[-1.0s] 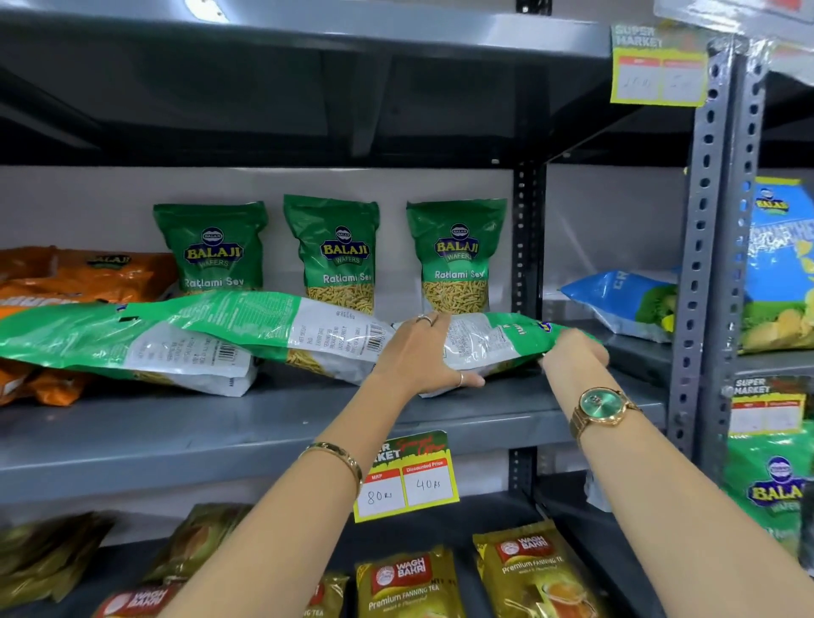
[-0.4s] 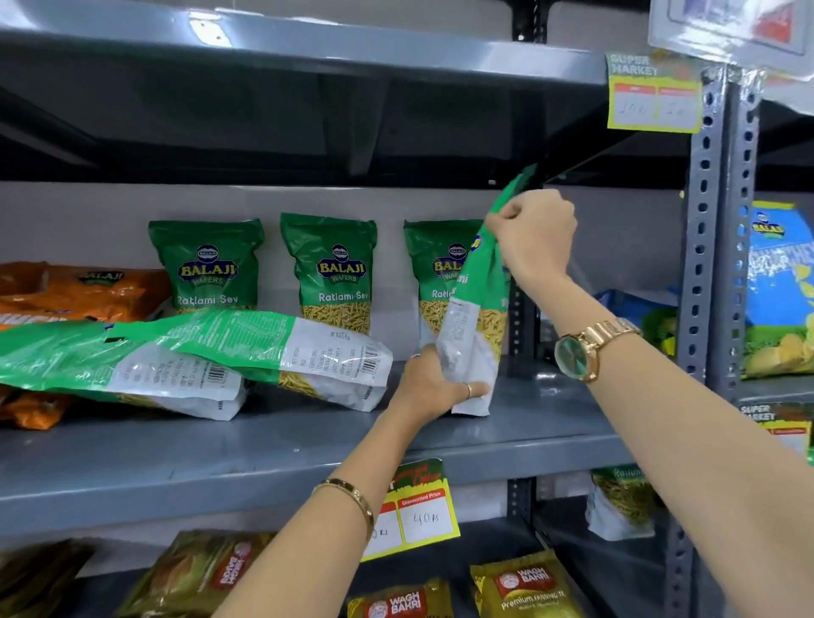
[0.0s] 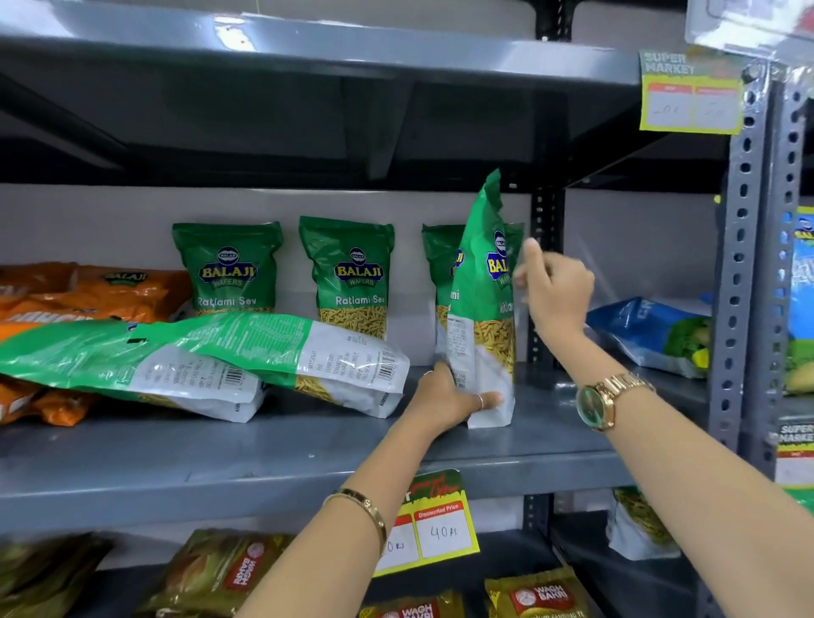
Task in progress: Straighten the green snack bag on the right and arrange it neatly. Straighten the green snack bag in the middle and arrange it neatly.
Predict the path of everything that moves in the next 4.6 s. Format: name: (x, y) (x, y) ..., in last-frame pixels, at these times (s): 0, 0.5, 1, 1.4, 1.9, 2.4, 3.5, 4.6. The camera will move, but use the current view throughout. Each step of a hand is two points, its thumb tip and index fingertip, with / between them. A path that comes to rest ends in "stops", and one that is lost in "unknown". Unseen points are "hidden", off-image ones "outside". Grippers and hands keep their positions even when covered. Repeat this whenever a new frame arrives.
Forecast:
green Balaji Ratlami Sev bag: (483, 306) (482, 306) (498, 301) (509, 301) (538, 300) stops
green Balaji Ratlami Sev bag: (293, 357) (293, 357) (293, 357) (293, 357) (293, 357) (293, 357) (325, 313) (345, 309)
left hand: (502, 396)/(461, 368) (495, 393)/(457, 362) (476, 385)/(458, 375) (484, 394)/(462, 386) (511, 411)/(488, 398) (321, 365)/(304, 370) (273, 196)/(275, 207) (324, 302)/(348, 328)
right hand: (535, 238)/(516, 278) (510, 328)/(487, 349) (521, 341)/(515, 353) (539, 339)/(535, 351) (576, 351)/(560, 358) (507, 314)/(516, 290) (309, 388)/(359, 352) (331, 387)/(366, 359)

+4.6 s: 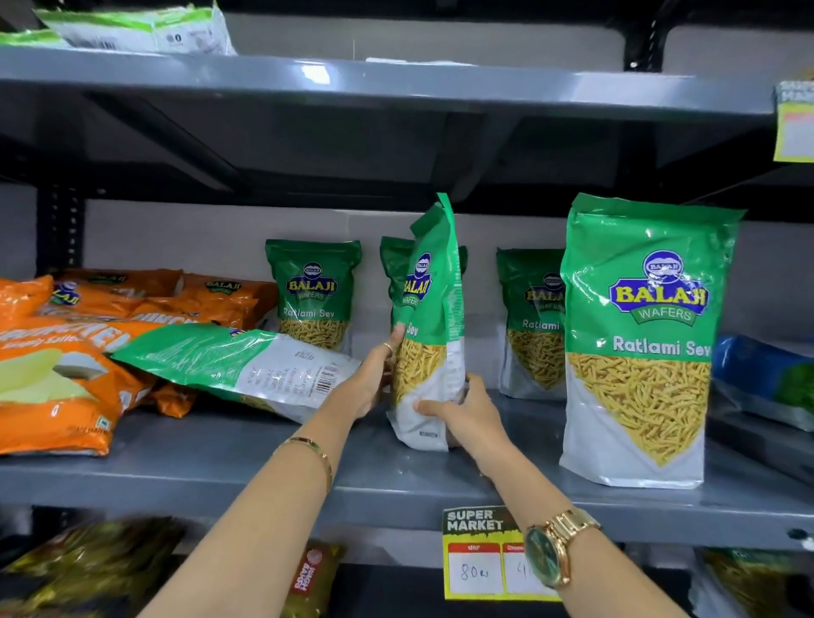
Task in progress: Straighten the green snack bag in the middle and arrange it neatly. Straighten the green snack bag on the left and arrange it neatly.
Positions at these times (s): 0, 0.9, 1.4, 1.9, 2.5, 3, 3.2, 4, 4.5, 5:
green Balaji Ratlami Sev bag: (429, 329) (434, 323) (445, 323) stops
green Balaji Ratlami Sev bag: (239, 367) (239, 367) (239, 367) (239, 367) (232, 372) (245, 364) (255, 342) (284, 325) (293, 324) (291, 314)
left hand: (411, 321)/(429, 348) (442, 369)/(383, 359) (444, 382)/(383, 363) (393, 349)/(359, 366) (165, 338)/(167, 356) (171, 335)/(175, 345) (178, 283)/(157, 289) (272, 199)/(263, 252) (253, 317)/(281, 355) (252, 326)/(276, 348)
right hand: (414, 405)/(446, 380) (470, 393)/(465, 396) (482, 409)/(484, 412) (501, 391)/(515, 364) (270, 383)/(292, 314) (277, 405)/(320, 356) (278, 395)/(326, 359) (252, 403)/(322, 375) (253, 401)/(314, 377) (276, 404)/(304, 381)

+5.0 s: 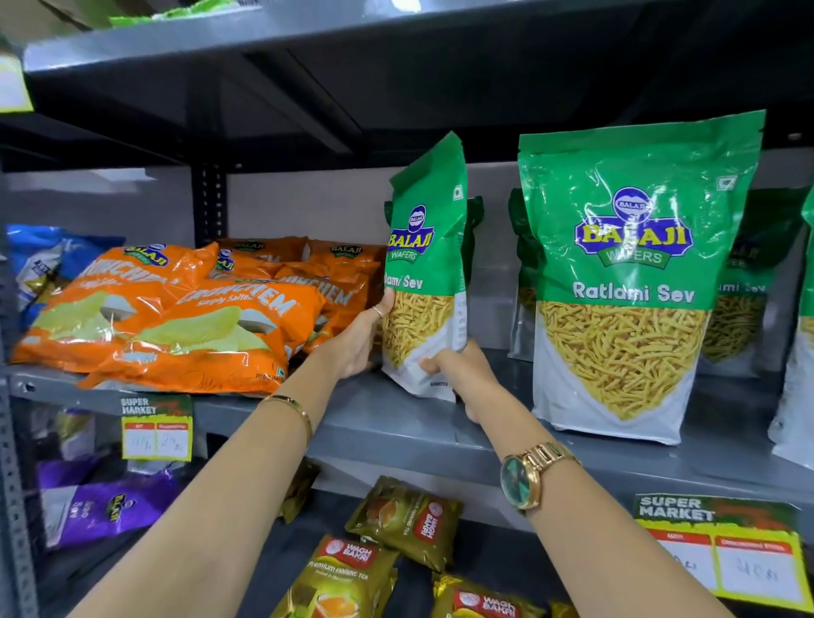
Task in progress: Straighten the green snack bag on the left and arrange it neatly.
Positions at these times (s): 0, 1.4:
green Balaji Ratlami Sev bag: (426, 274) (402, 270)
left hand: (394, 285)/(408, 308) (378, 327)/(350, 329)
right hand: (420, 363)/(440, 342) (439, 365)/(450, 360)

